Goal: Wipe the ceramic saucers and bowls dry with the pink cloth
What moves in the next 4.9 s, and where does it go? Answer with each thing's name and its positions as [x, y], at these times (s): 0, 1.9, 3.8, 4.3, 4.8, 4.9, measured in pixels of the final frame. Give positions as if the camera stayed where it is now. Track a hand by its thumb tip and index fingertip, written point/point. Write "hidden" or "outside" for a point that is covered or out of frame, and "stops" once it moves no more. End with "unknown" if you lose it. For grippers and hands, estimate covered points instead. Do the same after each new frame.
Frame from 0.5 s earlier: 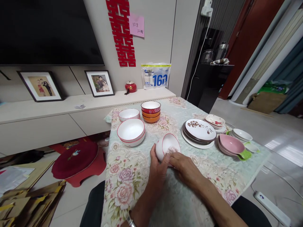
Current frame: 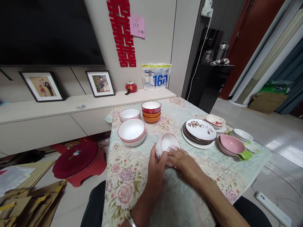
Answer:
white ceramic bowl with red rim and red pattern: [168, 148] [168, 148] hidden [173, 157] [175, 159] [174, 157]
pink cloth: [172, 149] hidden [169, 167] [175, 142] [182, 141] [183, 141]

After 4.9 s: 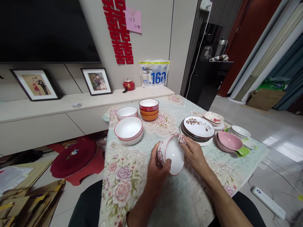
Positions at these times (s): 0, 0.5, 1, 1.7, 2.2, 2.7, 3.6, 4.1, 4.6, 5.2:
white ceramic bowl with red rim and red pattern: [171, 155] [175, 156] [167, 157] [170, 162] [168, 155] [170, 162] [170, 161] [163, 152] [178, 156] [171, 153]
pink cloth: [181, 139] [183, 140] [177, 144] [171, 146] [179, 146] [173, 147] [174, 146] [178, 157] [183, 150] [189, 142]
left hand: [169, 159]/[160, 143] [177, 163]/[164, 144] [165, 155]/[158, 143] [171, 158]/[160, 142] [168, 154]/[155, 142] [169, 156]/[159, 142] [166, 154]/[159, 143] [156, 148]/[153, 142] [182, 175]/[168, 144] [178, 170]/[174, 171]
right hand: [180, 141]/[175, 136] [185, 144]/[182, 133] [179, 146]/[174, 139] [182, 150]/[172, 142] [178, 147]/[174, 143] [180, 148]/[172, 140] [180, 148]/[174, 139] [173, 149]/[171, 150] unknown

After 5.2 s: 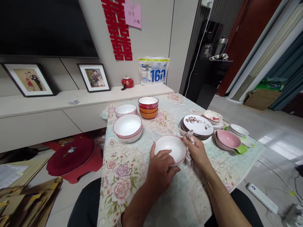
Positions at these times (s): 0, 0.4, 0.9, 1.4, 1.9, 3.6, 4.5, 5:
white ceramic bowl with red rim and red pattern: [170, 151] [171, 156] [174, 155] [180, 153] [174, 154] hidden [181, 161] [184, 160]
pink cloth: [189, 140] [181, 142] [183, 137] [187, 134] [166, 152] [183, 140] [184, 150] [186, 134]
left hand: [178, 167]/[174, 169] [172, 157]/[168, 162] [169, 155]/[170, 160] [177, 163]/[175, 163] [176, 161]/[172, 161] unknown
right hand: [183, 137]/[179, 133] [180, 144]/[171, 136] [178, 139]/[172, 136] [187, 132]/[180, 132] [169, 153]/[161, 148] [165, 157]/[159, 151] [182, 149]/[177, 150] [190, 131]/[183, 137]

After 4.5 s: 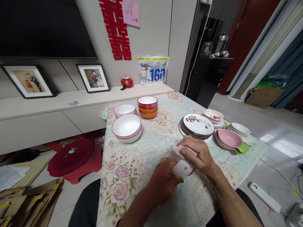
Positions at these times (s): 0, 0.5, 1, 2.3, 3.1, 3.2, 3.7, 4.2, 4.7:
white ceramic bowl with red rim and red pattern: [181, 161] [185, 161] [175, 158] [187, 157] [174, 161] [175, 159] [169, 147] [172, 149] [170, 134]
pink cloth: [184, 150] [186, 134] [183, 140] [194, 133] [184, 141] [170, 145] [177, 141] [180, 137] [175, 135]
left hand: [182, 179]/[180, 173] [188, 182]/[182, 171] [180, 169]/[174, 166] [180, 180]/[178, 163] [174, 165]/[174, 165] [180, 170]/[178, 168] [170, 157]/[169, 151] [177, 164]/[174, 157] [174, 136]/[173, 128]
right hand: [182, 150]/[177, 151] [190, 131]/[183, 136] [167, 157]/[160, 149] [194, 132]/[186, 139] [161, 163]/[155, 155] [173, 148]/[167, 144] [162, 161]/[155, 151] [183, 141]/[178, 131] [175, 142]/[169, 131]

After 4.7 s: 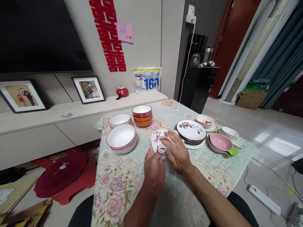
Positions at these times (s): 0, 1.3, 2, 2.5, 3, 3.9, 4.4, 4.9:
white ceramic bowl with red rim and red pattern: [162, 142] [162, 148] [160, 147] [157, 148] stops
pink cloth: [167, 143] [159, 140] [158, 144] [160, 141] [164, 140] [168, 141] [166, 145] [168, 146]
left hand: [165, 144]/[165, 136] [168, 154]/[167, 156] [155, 146]/[161, 145] [147, 150]/[150, 140] stops
right hand: [167, 149]/[161, 139] [162, 141]/[156, 137] [156, 146]/[152, 139] [160, 145]/[156, 138] [164, 138]/[159, 133] [170, 141]/[167, 139] [169, 144]/[167, 145] [169, 146]/[165, 147]

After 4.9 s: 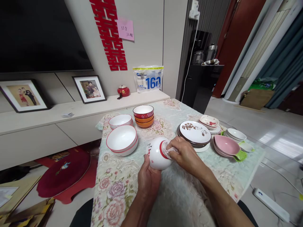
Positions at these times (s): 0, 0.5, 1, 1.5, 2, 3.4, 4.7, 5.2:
white ceramic bowl with red rim and red pattern: [160, 153] [162, 155] [162, 155] [162, 157] [162, 156] [165, 150] [167, 151] [163, 151]
pink cloth: [170, 150] [169, 148] [169, 148] [163, 143] [163, 141] [167, 150] [162, 152] hidden
left hand: [148, 153]/[152, 144] [150, 153]/[154, 145] [151, 153]/[154, 144] [152, 155]/[155, 146] [152, 155]/[154, 145] [153, 151]/[165, 148] [166, 159]/[161, 146] [157, 153]/[156, 145]
right hand: [172, 149]/[167, 150] [173, 147]/[168, 147] [170, 146]/[167, 146] [163, 149]/[158, 146] [165, 146]/[159, 141] [167, 150]/[163, 143] [163, 159]/[156, 158] unknown

